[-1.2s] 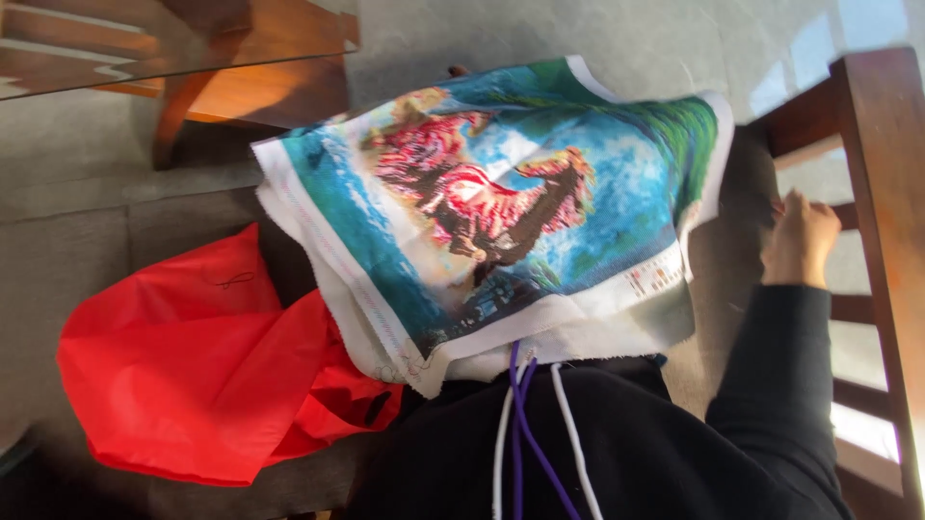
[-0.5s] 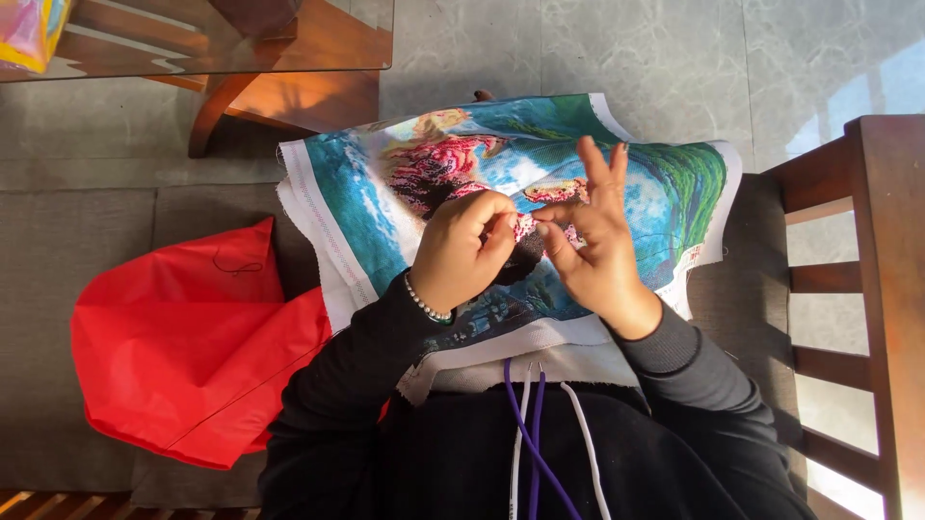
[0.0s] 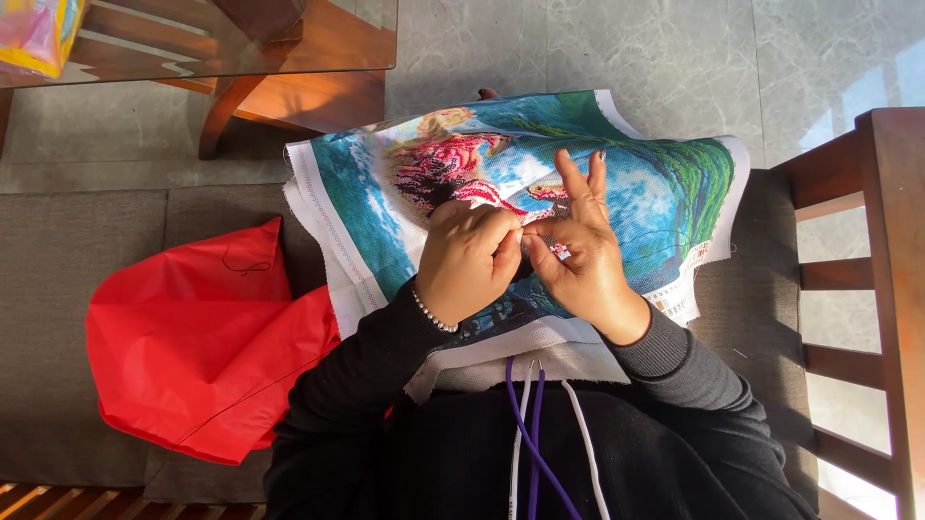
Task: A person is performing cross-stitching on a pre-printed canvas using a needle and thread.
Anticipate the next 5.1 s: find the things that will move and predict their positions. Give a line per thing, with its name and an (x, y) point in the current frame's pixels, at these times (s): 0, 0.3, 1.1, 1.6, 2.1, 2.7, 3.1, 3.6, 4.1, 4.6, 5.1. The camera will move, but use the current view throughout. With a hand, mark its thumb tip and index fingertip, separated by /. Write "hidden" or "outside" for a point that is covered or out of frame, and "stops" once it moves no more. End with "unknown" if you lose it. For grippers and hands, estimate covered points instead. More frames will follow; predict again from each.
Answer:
sewing needle: (520, 228) (520, 231) (519, 241) (519, 249) (520, 250) (522, 252) (521, 253) (523, 253) (531, 255) (512, 258) (504, 254)
dark embroidery thread: (529, 234) (528, 233) (526, 242) (528, 249) (531, 250) (531, 252) (530, 253) (532, 253) (539, 250) (549, 242) (514, 261)
left hand: (516, 230)/(517, 226) (514, 234)/(514, 231) (510, 243)/(510, 249) (509, 246)/(514, 248) (513, 251)/(513, 259) (515, 254)/(512, 265) (515, 254)/(512, 265) (516, 259)/(514, 264) (520, 258)/(523, 271) (499, 259)/(497, 273) (491, 252)/(493, 269)
right hand: (526, 233)/(522, 237) (525, 234)/(521, 232) (532, 246)/(527, 242) (527, 255)/(525, 251) (537, 250)/(531, 245) (534, 255)/(531, 251) (533, 256)/(530, 253) (537, 256)/(534, 253) (543, 252)/(542, 251) (577, 230)/(564, 220) (520, 276)/(507, 254)

